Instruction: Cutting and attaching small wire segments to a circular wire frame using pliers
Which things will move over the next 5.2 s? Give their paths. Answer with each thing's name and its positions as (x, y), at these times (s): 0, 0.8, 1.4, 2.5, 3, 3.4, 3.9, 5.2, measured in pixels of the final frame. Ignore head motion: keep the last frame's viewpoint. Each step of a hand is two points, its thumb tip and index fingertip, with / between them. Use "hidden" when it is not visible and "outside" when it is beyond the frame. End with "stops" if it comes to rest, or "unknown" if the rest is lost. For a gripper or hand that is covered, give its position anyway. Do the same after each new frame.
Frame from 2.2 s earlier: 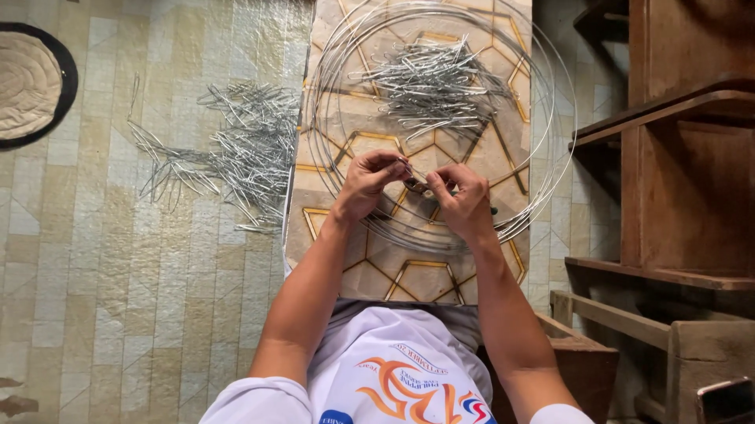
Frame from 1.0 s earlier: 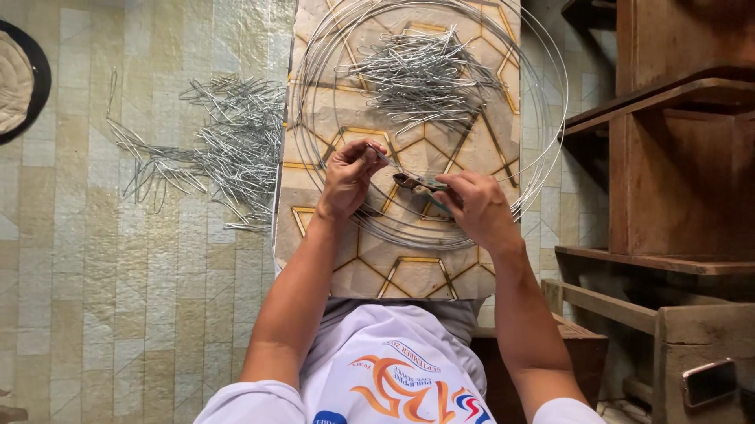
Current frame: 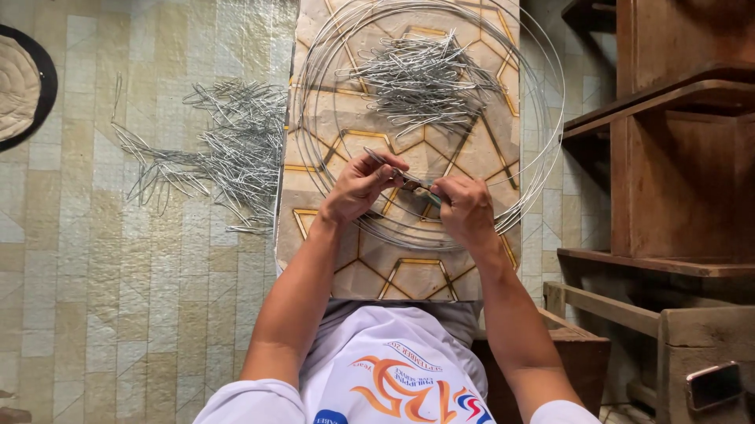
green-handled cutting pliers: (427, 194) (426, 192) (429, 196) (426, 195) (426, 195) (426, 195) (424, 191) (444, 193)
large coil of silver wire: (427, 124) (426, 123) (427, 125) (419, 123) (417, 122) (419, 121) (419, 118) (445, 126)
short straight wire segments: (385, 164) (384, 162) (388, 168) (370, 156) (370, 155) (370, 155) (370, 152) (418, 95)
left hand: (390, 166)/(397, 158) (391, 165)/(393, 163) (401, 175)/(404, 171) (404, 174)/(402, 167) (405, 173)/(403, 168) (406, 174)/(403, 167) (391, 155)/(394, 148) (443, 103)/(436, 96)
right hand: (434, 189)/(431, 191) (429, 189)/(426, 192) (444, 191)/(436, 196) (429, 181)/(427, 174) (431, 179)/(425, 176) (429, 176)/(424, 173) (429, 174)/(426, 171) (440, 178)/(438, 176)

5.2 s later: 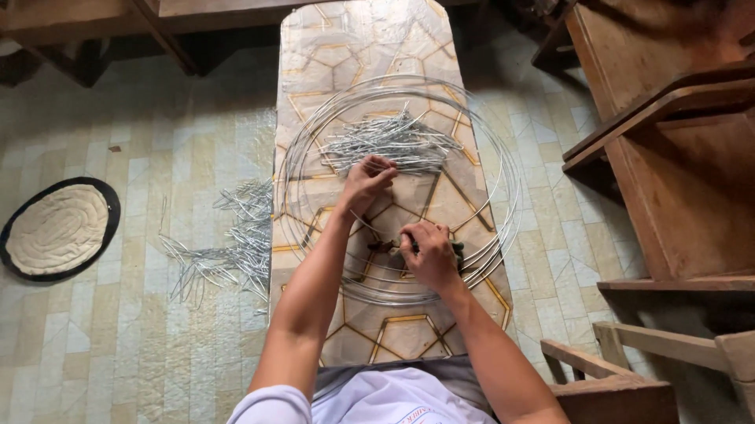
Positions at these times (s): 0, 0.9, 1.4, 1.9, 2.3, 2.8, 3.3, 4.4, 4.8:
large coil of silver wire: (398, 191) (390, 191) (390, 192) (387, 198) (386, 201) (382, 201) (385, 197) (378, 190) (381, 186)
short straight wire segments: (375, 168) hidden hidden hidden (327, 210) hidden hidden (392, 226) (388, 224)
left hand: (397, 170)/(392, 166) (360, 220)/(337, 213) (392, 234)/(397, 229) (385, 230)/(386, 227) (363, 217)/(365, 218) (369, 229)/(375, 230) (378, 232)/(377, 232) (375, 233)/(373, 232) (371, 229)/(371, 231)
right hand: (403, 236)/(401, 235) (402, 235)/(399, 233) (402, 233)/(406, 225) (391, 246)/(398, 237) (402, 269)/(407, 243) (363, 236)/(426, 199) (342, 242)/(419, 199) (370, 225)/(428, 207) (367, 225)/(418, 210)

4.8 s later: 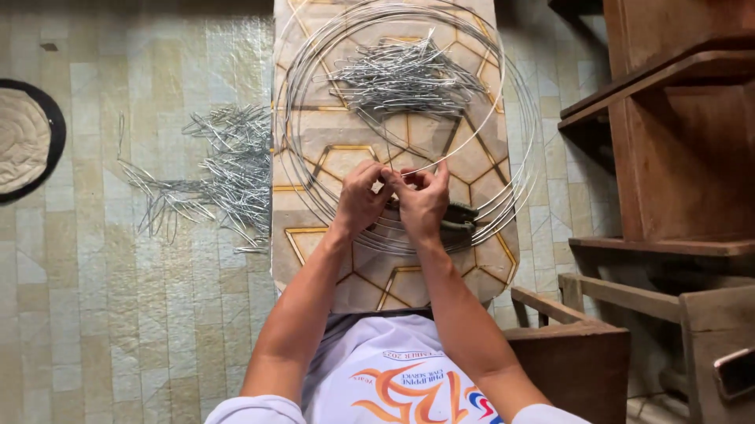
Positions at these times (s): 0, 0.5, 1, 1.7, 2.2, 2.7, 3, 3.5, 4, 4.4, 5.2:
short straight wire segments: (410, 172) (414, 172) (419, 172) (423, 171) (423, 171) (417, 168) (415, 164) (421, 172) stops
left hand: (393, 176)/(392, 178) (397, 181)/(398, 182) (401, 180)/(400, 181) (402, 180)/(400, 181) (404, 181)/(401, 181) (397, 173)/(396, 172) (391, 167)/(390, 165) (406, 178)/(405, 175) (405, 179)/(406, 176) (408, 181)/(408, 177) (402, 174)/(402, 171)
right hand: (387, 171)/(440, 158) (393, 171)/(423, 161) (403, 171)/(418, 164) (406, 168)/(414, 165) (408, 167)/(414, 166) (452, 144)/(447, 151) (461, 151)/(458, 154) (426, 163)/(438, 159) (410, 167)/(424, 164) (414, 170)/(427, 165) (454, 148)/(453, 155)

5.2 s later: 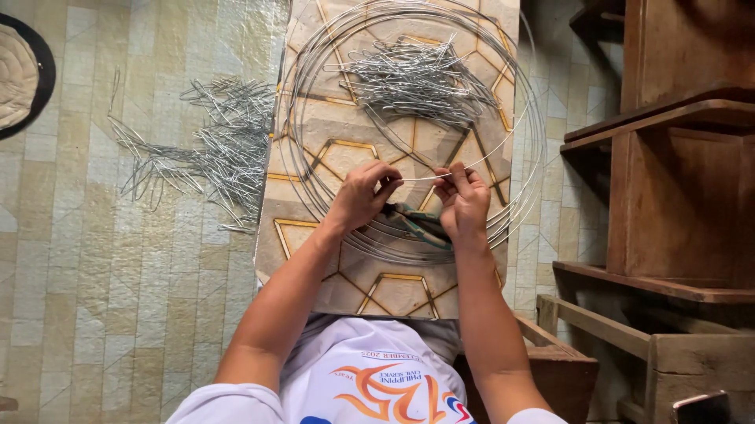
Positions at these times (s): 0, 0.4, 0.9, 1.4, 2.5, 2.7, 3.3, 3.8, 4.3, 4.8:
green-handled cutting pliers: (420, 223) (420, 223) (420, 223) (420, 223) (428, 221) (521, 210) (557, 144) (556, 203) (495, 280) (439, 265)
large coil of silver wire: (413, 132) (416, 137) (418, 140) (419, 140) (412, 146) (410, 145) (405, 132) (427, 137) (423, 156) (409, 159)
short straight wire segments: (422, 179) (423, 182) (433, 185) hidden (402, 189) (404, 186) hidden hidden hidden hidden
left hand: (400, 181)/(402, 178) (400, 183)/(400, 178) (410, 189)/(415, 178) (437, 198)/(445, 178) (388, 196)/(395, 193) (388, 195)/(393, 191) (393, 228)/(390, 227) (385, 217)/(380, 218) (384, 201)/(382, 201) (387, 204)/(387, 203)
right hand: (457, 162)/(455, 169) (458, 169)/(458, 176) (448, 174)/(448, 180) (446, 176)/(443, 182) (437, 249)/(448, 214) (515, 227)/(512, 237) (526, 150)/(534, 157) (534, 199)/(532, 193) (477, 285)/(468, 277) (432, 297)/(441, 268)

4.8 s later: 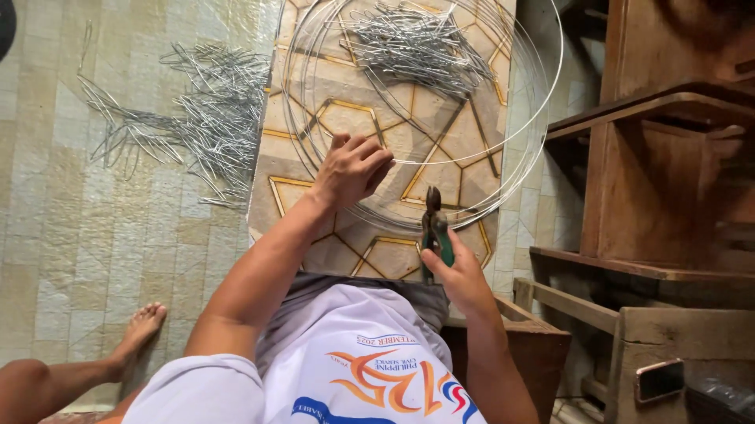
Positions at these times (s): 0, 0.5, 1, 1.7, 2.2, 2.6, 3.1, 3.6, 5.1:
green-handled cutting pliers: (434, 228) (424, 208) (424, 206) (425, 209) (425, 203) (428, 208) (426, 200) (427, 209) (441, 211)
large coil of silver wire: (415, 112) (415, 110) (414, 109) (428, 110) (431, 109) (435, 115) (422, 104) (424, 104) (418, 101)
short straight wire segments: hidden hidden hidden hidden hidden hidden hidden (361, 150) (368, 165)
left hand: (391, 158)/(391, 157) (391, 165)/(391, 163) (392, 163)/(391, 162) (394, 166)/(387, 168) (395, 166)/(387, 168) (399, 164)/(393, 165) (417, 164)/(420, 148) (453, 166)/(441, 167) (455, 175)/(447, 176)
right hand: (429, 254)/(438, 229) (412, 228)/(415, 216) (412, 227)/(417, 222) (414, 219)/(419, 221) (410, 216)/(419, 223) (411, 217)/(424, 205) (405, 216)/(434, 202) (413, 224)/(420, 220) (420, 226)/(435, 240)

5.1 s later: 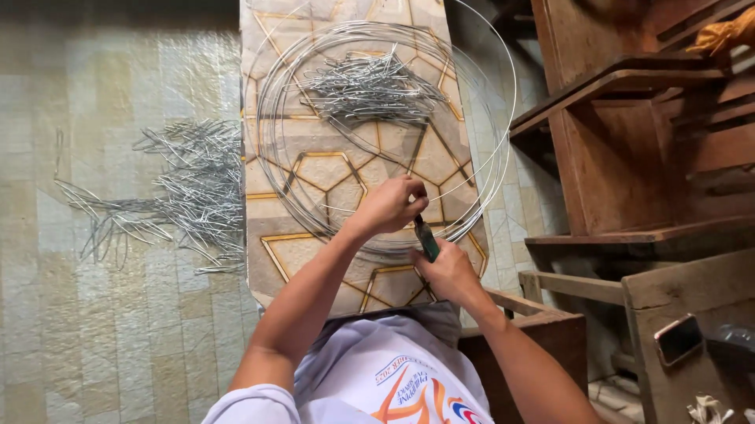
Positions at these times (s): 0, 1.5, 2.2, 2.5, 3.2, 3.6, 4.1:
green-handled cutting pliers: (425, 236) (444, 263) (396, 192) stops
large coil of silver wire: (380, 139) (383, 143) (383, 143) (387, 152) (387, 154) (382, 161) (377, 156)
short straight wire segments: (347, 210) (342, 213) (329, 248) (315, 230) hidden hidden hidden
left hand: (428, 201)/(422, 202) (419, 209)/(413, 209) (395, 250)/(394, 248) (391, 231)/(384, 230) (331, 191)/(310, 204) (300, 172)/(288, 175) (292, 169)/(283, 164)
right hand: (408, 254)/(425, 263) (434, 272)/(447, 284) (405, 207)/(403, 185) (420, 232)/(420, 228) (391, 248)/(395, 252) (344, 260)/(349, 261) (416, 243)/(418, 241)

